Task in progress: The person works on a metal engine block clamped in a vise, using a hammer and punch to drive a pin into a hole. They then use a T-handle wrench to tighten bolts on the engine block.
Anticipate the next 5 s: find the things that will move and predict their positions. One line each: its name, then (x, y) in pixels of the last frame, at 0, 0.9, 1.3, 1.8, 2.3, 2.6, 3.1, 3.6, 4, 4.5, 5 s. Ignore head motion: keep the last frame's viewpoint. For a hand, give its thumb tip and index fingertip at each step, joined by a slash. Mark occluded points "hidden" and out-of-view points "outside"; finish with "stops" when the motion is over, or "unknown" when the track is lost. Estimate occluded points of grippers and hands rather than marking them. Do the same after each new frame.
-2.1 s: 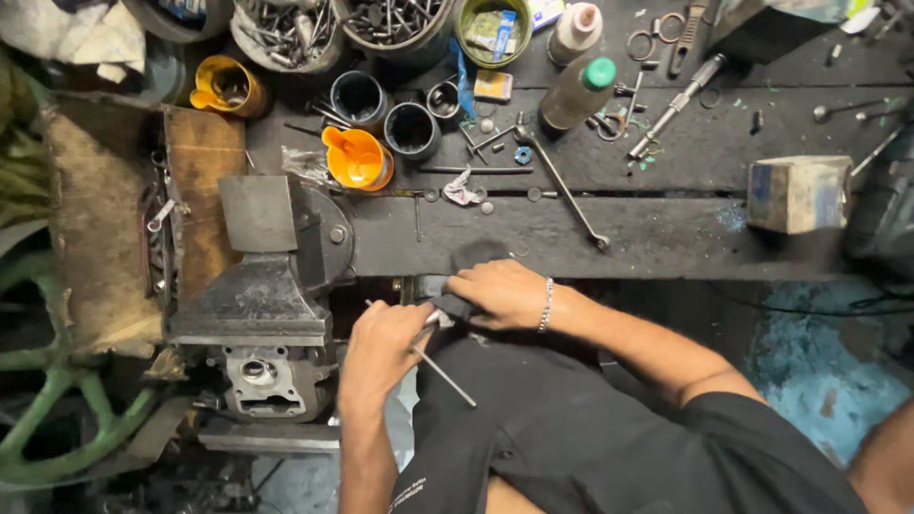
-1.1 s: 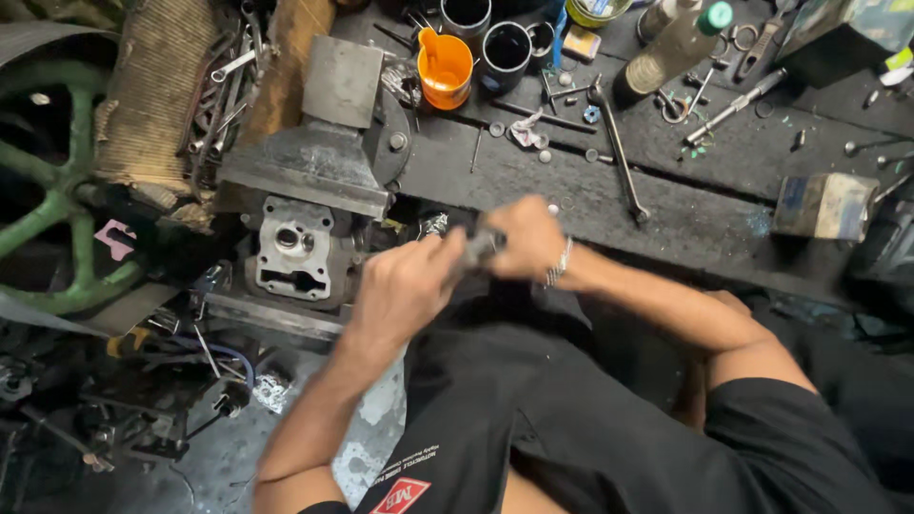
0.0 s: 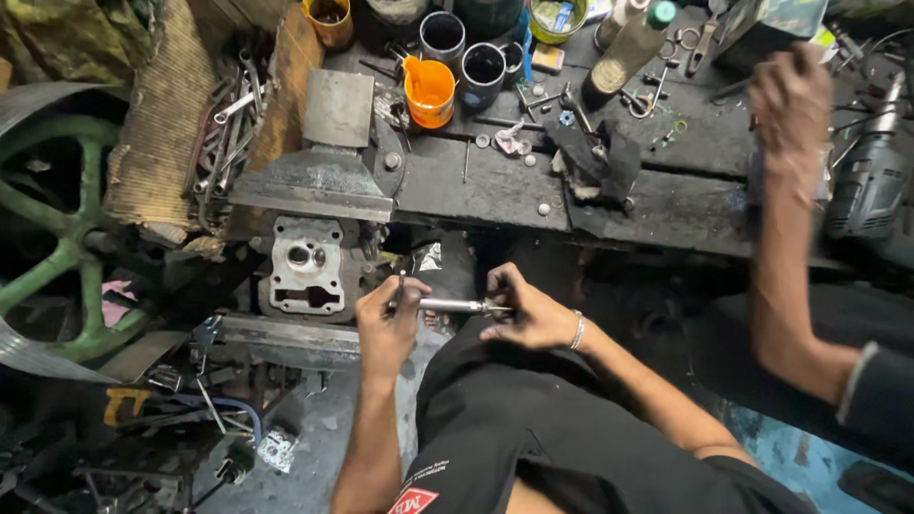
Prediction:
steel T-handle tool: (446, 306) (486, 271) (505, 253) (512, 233) (551, 196) (556, 179) (549, 187) (545, 194) stops
left hand: (423, 285)/(423, 288) (464, 240)/(467, 255) (486, 219)/(485, 236) (497, 198)/(494, 217) (545, 156)/(536, 180) (533, 152)/(533, 172) (508, 169)/(512, 181) (513, 178)/(512, 189) stops
right hand: (489, 321)/(492, 302) (530, 292)/(513, 269) (539, 280)/(535, 254) (548, 252)/(553, 244) (586, 216)/(569, 211) (600, 194)/(612, 188) (607, 199)/(611, 186) (672, 156)/(656, 157) outside outside outside

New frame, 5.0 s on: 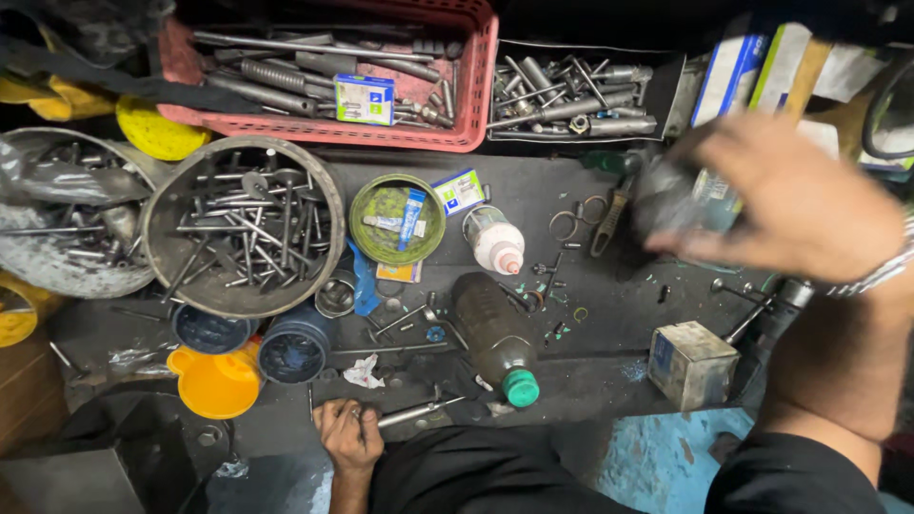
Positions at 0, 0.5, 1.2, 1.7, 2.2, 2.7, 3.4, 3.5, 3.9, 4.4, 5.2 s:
steel T-handle tool: (407, 414) (406, 414) (406, 417) (405, 418) (407, 419) (413, 419) (396, 425) (392, 426) (372, 467) outside outside
wire cup brush: (664, 197) (542, 200) stops
thick steel cylindrical socket: (623, 127) (623, 127) (641, 119) (629, 70) stops
left hand: (369, 407)/(368, 409) (368, 406)/(366, 408) (369, 407)/(372, 409) (371, 408)/(371, 410) (372, 410)/(372, 412) (377, 406)/(370, 407) (368, 412)/(369, 409) (364, 417)/(367, 414) (339, 460)/(348, 464) outside outside
right hand: (658, 255)/(669, 165) (624, 189)/(626, 146) (683, 129)/(692, 89) (639, 130)/(652, 116) (623, 127)/(651, 115) (730, 130)/(727, 119) (510, 400)/(511, 373) (478, 412)/(476, 385) (445, 380)/(434, 361) (402, 417)/(409, 400) outside

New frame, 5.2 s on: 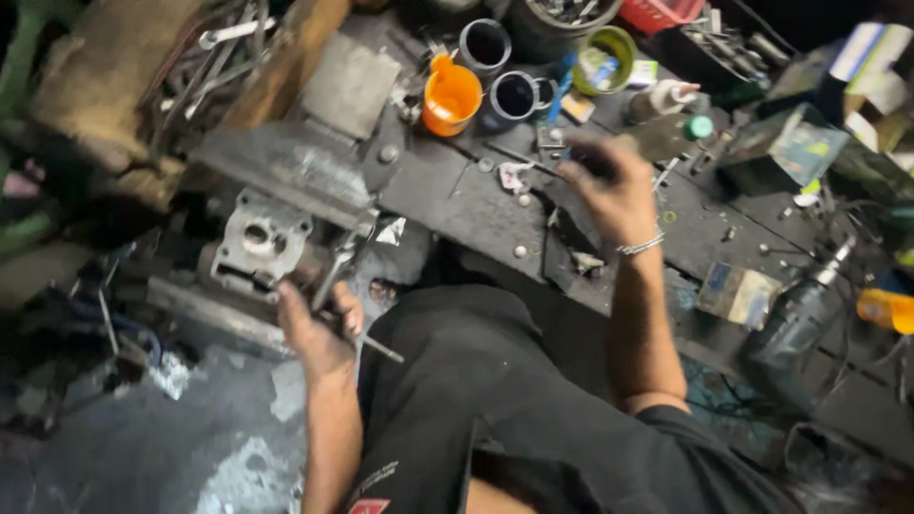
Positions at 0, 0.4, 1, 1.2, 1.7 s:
steel T-handle tool: (331, 277) (345, 255) (445, 227) (458, 221) (451, 204)
left hand: (278, 291)/(314, 274) (291, 267)/(322, 257) (422, 228)/(446, 229) (443, 228)/(453, 220) (440, 211)/(441, 199)
right hand: (565, 173)/(572, 146) (870, 21)/(905, 0) (584, 195)/(591, 178) (569, 210)/(573, 193) (557, 219)/(560, 202)

